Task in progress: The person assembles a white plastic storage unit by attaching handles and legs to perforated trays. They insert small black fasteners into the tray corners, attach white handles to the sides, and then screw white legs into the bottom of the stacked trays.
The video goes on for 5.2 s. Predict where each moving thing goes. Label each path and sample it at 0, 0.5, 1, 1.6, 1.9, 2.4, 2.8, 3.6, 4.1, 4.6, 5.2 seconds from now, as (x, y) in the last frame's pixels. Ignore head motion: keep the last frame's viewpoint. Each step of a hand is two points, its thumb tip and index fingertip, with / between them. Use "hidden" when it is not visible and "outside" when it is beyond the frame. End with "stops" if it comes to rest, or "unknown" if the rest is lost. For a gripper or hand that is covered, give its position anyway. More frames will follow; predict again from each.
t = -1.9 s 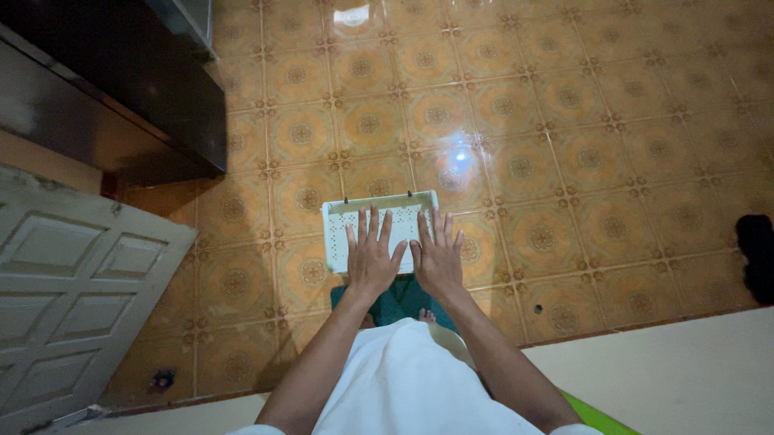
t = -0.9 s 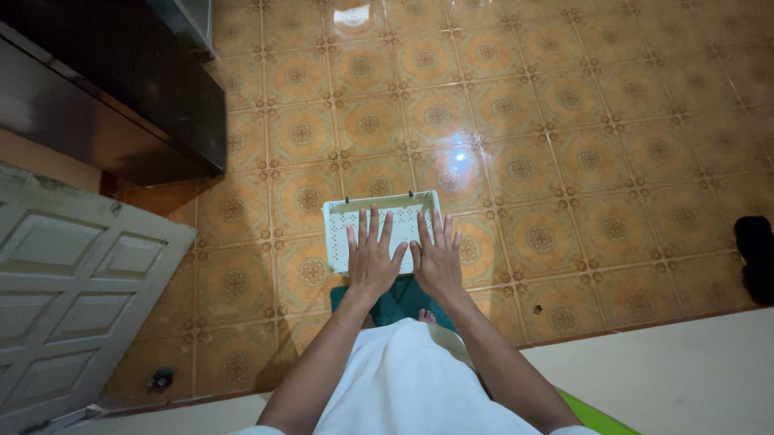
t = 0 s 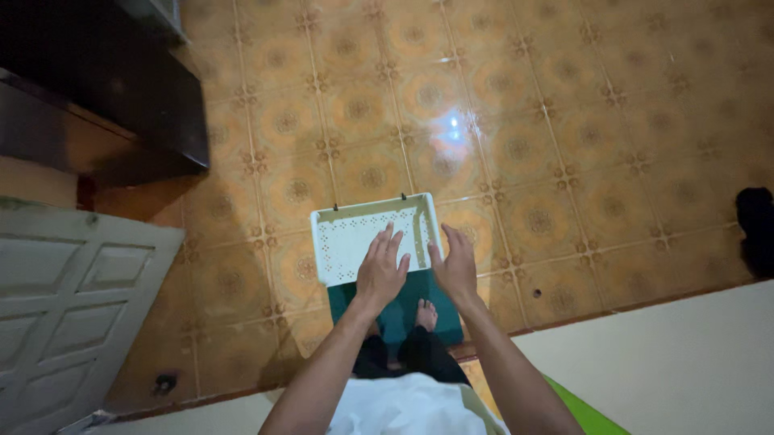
white plastic handle: (434, 226) (434, 226) (422, 225) (428, 231) (427, 237) (418, 229) (415, 228) (419, 230) (413, 236) (418, 235) (420, 226)
left hand: (408, 258)/(400, 233) (412, 230)/(409, 216) (410, 221)/(410, 208) (412, 219)/(409, 208) (412, 232)/(409, 223) (421, 275)/(418, 261) (418, 273)/(419, 263) (421, 273)/(420, 265) (421, 278)/(420, 274) (422, 279)/(423, 273) (419, 273)/(421, 265)
right hand: (432, 245)/(446, 225) (427, 227)/(433, 220) (420, 218)/(420, 227) (422, 221)/(422, 226) (431, 241)/(433, 232) (426, 271)/(429, 260) (423, 261)/(422, 259) (428, 262)/(424, 262) (431, 267)/(424, 268) (432, 261)/(427, 265) (424, 251)/(425, 261)

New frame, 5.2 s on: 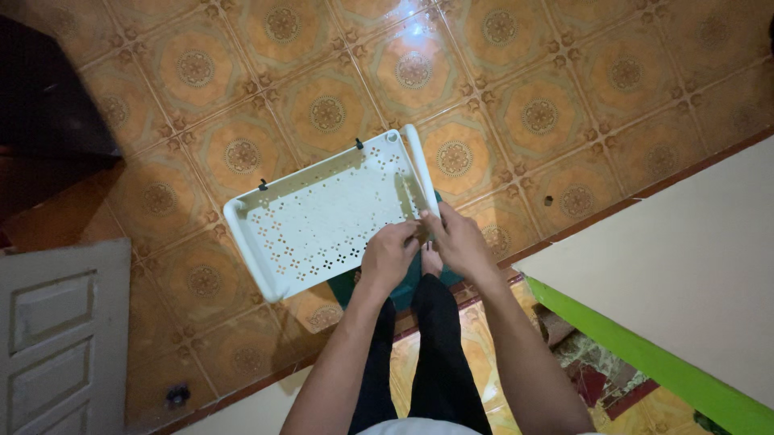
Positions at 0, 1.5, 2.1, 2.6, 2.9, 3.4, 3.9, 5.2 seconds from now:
white plastic handle: (423, 173) (581, 228) (578, 229) (560, 222) (557, 220) (556, 218) (554, 217) (517, 218)
left hand: (420, 238)/(423, 225) (585, 247)/(584, 238) (584, 237)/(585, 230) (561, 229)/(564, 227) (552, 227)/(561, 221) (554, 225)/(562, 223) (557, 222)/(561, 219) (446, 245)/(432, 218)
right hand: (426, 213)/(430, 219) (582, 256)/(589, 249) (575, 240)/(580, 239) (554, 235)/(561, 230) (554, 234)/(566, 227) (552, 229)/(564, 223) (552, 232)/(561, 229) (455, 251)/(473, 224)

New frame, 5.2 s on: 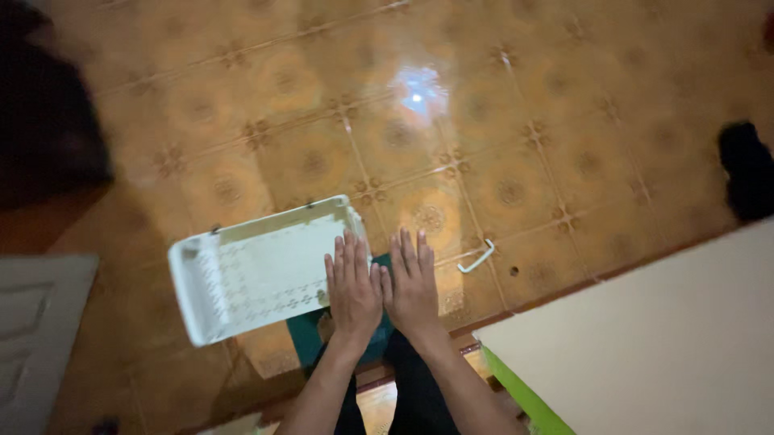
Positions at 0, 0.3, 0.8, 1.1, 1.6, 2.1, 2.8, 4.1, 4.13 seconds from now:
white plastic handle: (185, 294) (185, 294) (188, 258) (199, 269) (188, 265) (193, 265) (207, 220) (181, 205) (181, 206)
left hand: (376, 265)/(358, 238) (254, 285)/(231, 264) (130, 258)/(137, 244) (144, 233)/(143, 214) (145, 220)/(144, 203) (156, 217)/(161, 205) (169, 253)/(173, 241) (148, 252)/(161, 234) (147, 251)/(160, 234)
right hand: (383, 268)/(396, 236) (261, 285)/(266, 248) (153, 250)/(169, 242) (156, 230)/(170, 244) (132, 219)/(147, 230) (131, 217)/(146, 225) (151, 234)/(164, 232) (122, 258)/(138, 258) (122, 256)/(138, 257)

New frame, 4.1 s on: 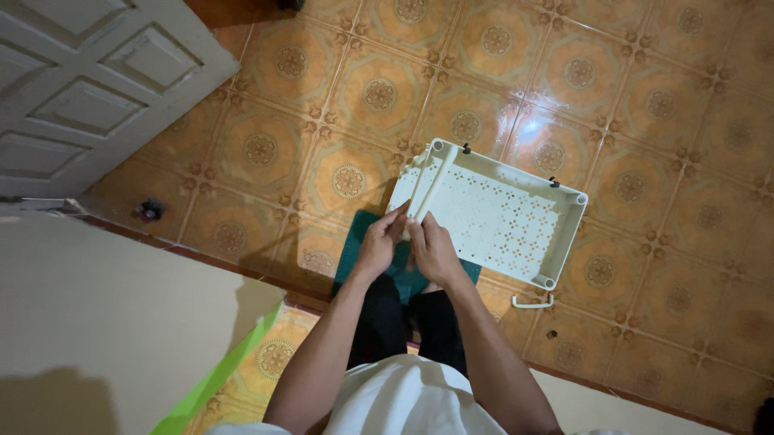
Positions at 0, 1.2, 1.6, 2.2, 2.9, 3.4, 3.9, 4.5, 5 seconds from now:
white plastic handle: (433, 185) (452, 177) (456, 199) (542, 293) (563, 323) (518, 293) (511, 284) stops
left hand: (405, 215)/(409, 201) (413, 218)/(419, 204) (436, 230)/(434, 215) (551, 329)/(551, 312) (594, 342)/(596, 338) (536, 302)/(540, 302) (522, 290)/(524, 289) (519, 287)/(523, 286) (525, 289)/(530, 286)
right hand: (410, 220)/(407, 221) (430, 216)/(426, 216) (437, 242)/(451, 249) (554, 336)/(561, 324) (579, 344)/(585, 339) (528, 304)/(534, 303) (518, 298)/(529, 295) (518, 298)/(524, 293) (515, 301)/(523, 298)

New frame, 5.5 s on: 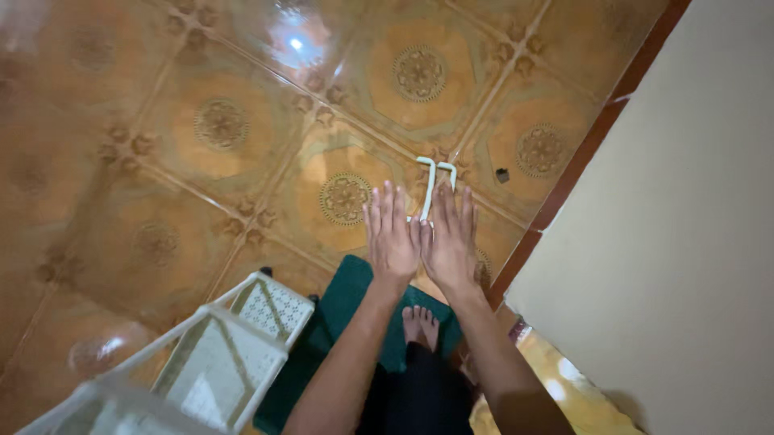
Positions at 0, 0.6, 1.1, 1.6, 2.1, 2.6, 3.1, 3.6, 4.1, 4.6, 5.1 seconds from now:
left hand: (415, 216)/(397, 186) outside/(212, 409) outside outside outside outside outside outside outside outside outside
right hand: (426, 224)/(439, 191) outside/(249, 406) outside outside outside outside outside outside outside outside outside

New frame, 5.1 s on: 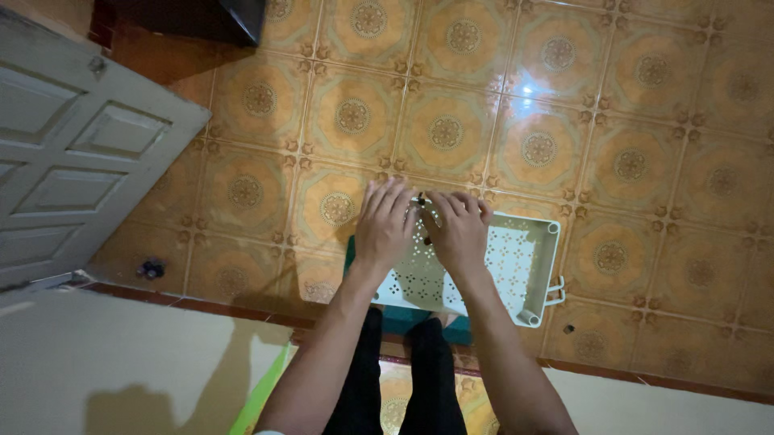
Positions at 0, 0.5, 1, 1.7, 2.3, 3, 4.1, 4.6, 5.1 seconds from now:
small black clip hook: (421, 199) (420, 200) (414, 202) (410, 202) (414, 203) (449, 210) (505, 237) (639, 299) (749, 353)
left hand: (413, 209)/(411, 190) (415, 207)/(417, 198) (412, 209)/(414, 199) (409, 210)/(413, 198) (407, 213)/(414, 200) (419, 208)/(416, 196) (477, 243)/(475, 228) (574, 290)/(566, 274) (650, 331)/(653, 324)
right hand: (422, 211)/(432, 193) (429, 209)/(426, 200) (426, 212)/(421, 202) (426, 212)/(421, 200) (428, 213)/(421, 196) (447, 218)/(455, 198) (486, 245)/(488, 239) (571, 295)/(579, 284) (648, 337)/(650, 331)

